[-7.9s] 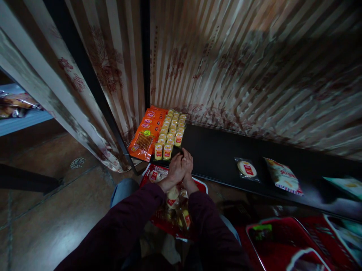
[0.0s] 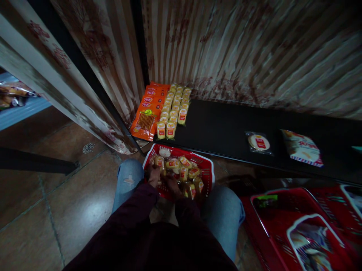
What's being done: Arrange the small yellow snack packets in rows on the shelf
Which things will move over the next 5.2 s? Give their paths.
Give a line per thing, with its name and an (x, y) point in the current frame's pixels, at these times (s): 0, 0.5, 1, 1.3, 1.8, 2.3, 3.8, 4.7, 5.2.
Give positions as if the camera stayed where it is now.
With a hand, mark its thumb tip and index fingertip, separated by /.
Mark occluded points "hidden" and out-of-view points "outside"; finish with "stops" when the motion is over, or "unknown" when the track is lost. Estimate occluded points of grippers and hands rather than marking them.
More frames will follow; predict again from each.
small yellow snack packet: hidden hidden hidden hidden (174, 170) (175, 173) (174, 180) (171, 183) (171, 185)

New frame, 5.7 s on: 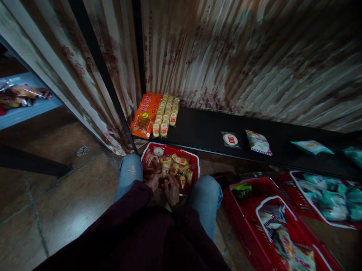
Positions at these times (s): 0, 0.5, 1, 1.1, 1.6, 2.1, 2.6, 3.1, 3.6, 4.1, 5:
small yellow snack packet: (164, 178) (168, 173) (169, 173) (170, 172) (173, 161) (175, 145) (177, 133) (176, 129) (175, 126) stops
left hand: (167, 172)/(166, 171) (167, 175)/(166, 171) (169, 177)/(166, 173) (169, 176)/(166, 173) (170, 166)/(169, 163) (171, 151)/(171, 148) (171, 141)/(174, 135) (173, 138)/(176, 131) (177, 132)/(178, 128) stops
right hand: (166, 181)/(165, 174) (167, 179)/(167, 175) (171, 178)/(171, 172) (171, 177)/(172, 172) (174, 165)/(174, 161) (176, 150)/(177, 145) (178, 138)/(179, 134) (177, 133)/(178, 129) (178, 130)/(178, 126) stops

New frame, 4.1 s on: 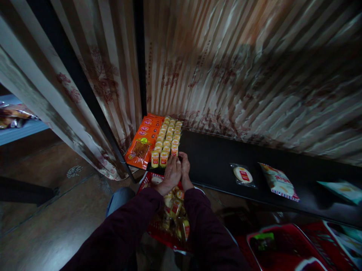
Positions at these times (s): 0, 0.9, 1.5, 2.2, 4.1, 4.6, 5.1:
small yellow snack packet: hidden hidden hidden hidden (165, 194) (165, 198) (168, 203)
left hand: (178, 162)/(178, 157) (179, 162)/(178, 155) (180, 163)/(179, 155) (180, 160)/(180, 153) (159, 205)/(165, 198) (161, 205)/(164, 194) (163, 212)/(165, 203)
right hand: (181, 157)/(178, 155) (179, 158)/(178, 151) (180, 156)/(180, 150) (184, 143)/(177, 141) unknown

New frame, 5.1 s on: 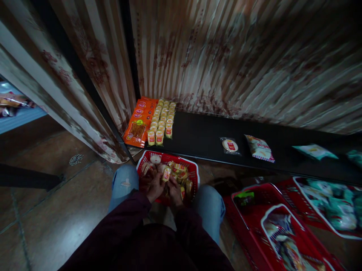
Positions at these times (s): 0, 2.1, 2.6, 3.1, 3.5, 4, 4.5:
small yellow snack packet: (166, 175) (161, 182) stops
left hand: (162, 182)/(164, 175) (163, 187)/(161, 182) stops
right hand: (168, 181)/(167, 176) (165, 189)/(165, 183) (165, 191)/(164, 184) (165, 189)/(164, 184) (165, 190)/(162, 185) (164, 189)/(162, 184) (165, 188)/(165, 184)

